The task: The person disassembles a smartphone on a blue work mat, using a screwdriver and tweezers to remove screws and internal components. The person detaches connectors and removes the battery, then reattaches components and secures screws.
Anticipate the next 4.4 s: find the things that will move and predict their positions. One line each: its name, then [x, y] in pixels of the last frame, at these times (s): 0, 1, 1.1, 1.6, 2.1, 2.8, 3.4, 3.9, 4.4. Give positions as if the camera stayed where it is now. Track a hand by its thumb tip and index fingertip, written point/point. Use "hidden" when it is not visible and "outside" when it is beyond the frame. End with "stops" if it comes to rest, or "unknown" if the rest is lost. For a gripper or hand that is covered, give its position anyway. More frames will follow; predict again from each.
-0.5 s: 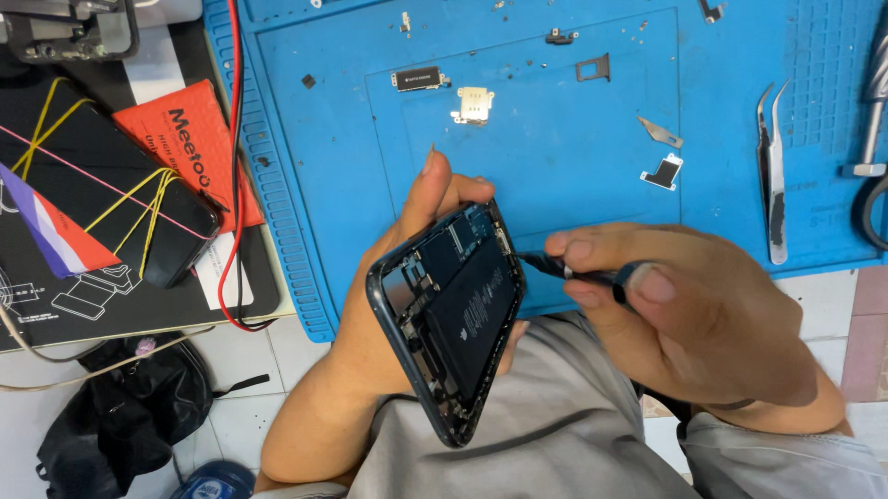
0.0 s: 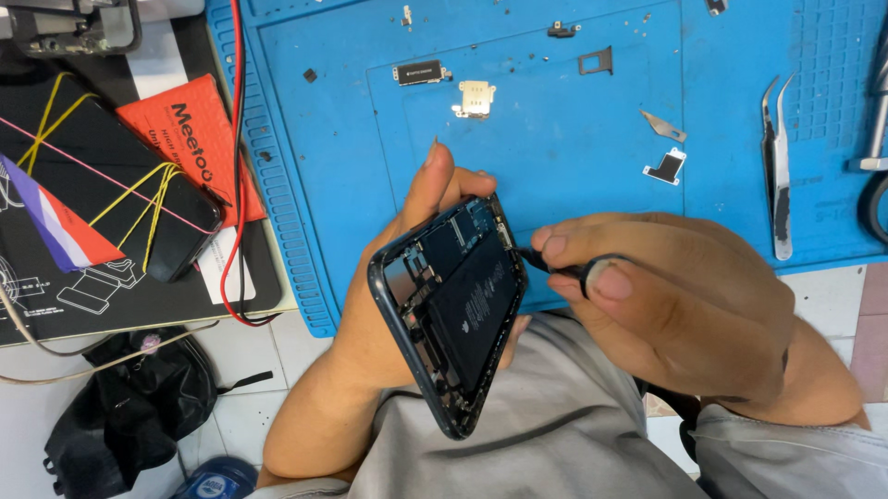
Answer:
opened smartphone with exposed battery: [451, 313] [446, 301] [447, 300] [447, 303] [436, 297] [447, 298] stops
black precision screwdriver: [569, 269] [527, 277] [509, 300] [518, 289] [493, 305] [506, 292] [552, 314] [556, 305] [543, 306]
left hand: [524, 322]/[435, 153] [520, 337]/[434, 148] [521, 332]/[433, 145] [518, 323]/[430, 147] [507, 316]/[427, 139] [524, 318]/[435, 144] stops
right hand: [553, 275]/[584, 252] [502, 308]/[513, 275] [498, 331]/[505, 298] [513, 321]/[518, 268] [475, 344]/[496, 317] [501, 323]/[518, 291] [487, 339]/[495, 284] [492, 349]/[508, 284] [501, 338]/[498, 280]

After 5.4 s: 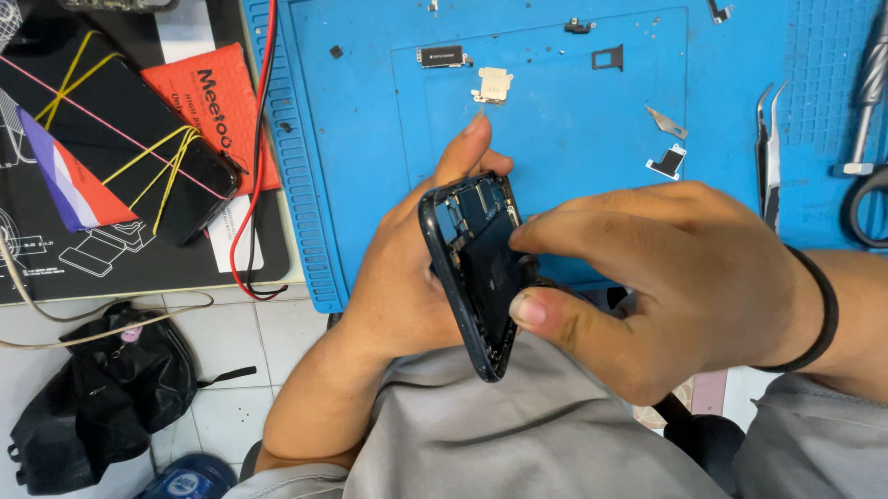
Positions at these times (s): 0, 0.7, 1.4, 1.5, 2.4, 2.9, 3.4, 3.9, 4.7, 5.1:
opened smartphone with exposed battery: [475, 273] [479, 273] [429, 331] [429, 338] [484, 355] [485, 358] [457, 351] [418, 317] [440, 299] [456, 273]
black precision screwdriver: [541, 281] [541, 281] [624, 256] [621, 265] [646, 298] [649, 301] [647, 299] [696, 282] [608, 232] [540, 227]
left hand: [532, 306]/[480, 133] [535, 305]/[483, 133] [533, 363]/[446, 257] [527, 376]/[435, 300] [546, 399]/[471, 369] [553, 388]/[476, 356] [480, 373]/[432, 263] [479, 370]/[418, 232] [508, 308]/[441, 168] [508, 322]/[455, 119]
right hand: [527, 308]/[529, 248] [532, 315]/[540, 253] [596, 276]/[597, 231] [575, 289]/[578, 257] [578, 307]/[602, 285] [583, 305]/[602, 290] [586, 308]/[597, 286] [685, 277]/[633, 239] [621, 255]/[628, 217] [652, 303]/[625, 247]

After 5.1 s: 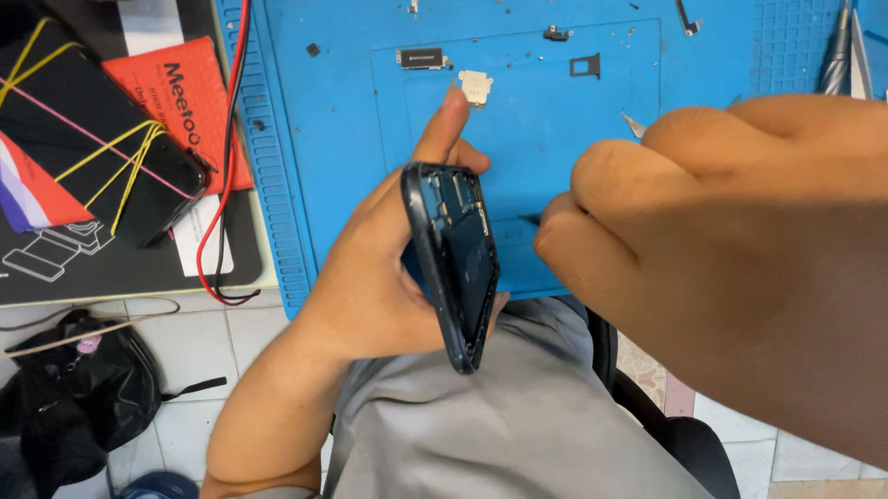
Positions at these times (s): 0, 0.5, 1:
opened smartphone with exposed battery: [452, 263] [444, 233] [444, 233]
left hand: [504, 314]/[452, 107] [499, 307]/[463, 119] [485, 299]/[466, 155]
right hand: [646, 292]/[619, 237] [584, 254]/[580, 234] [570, 258]/[568, 237]

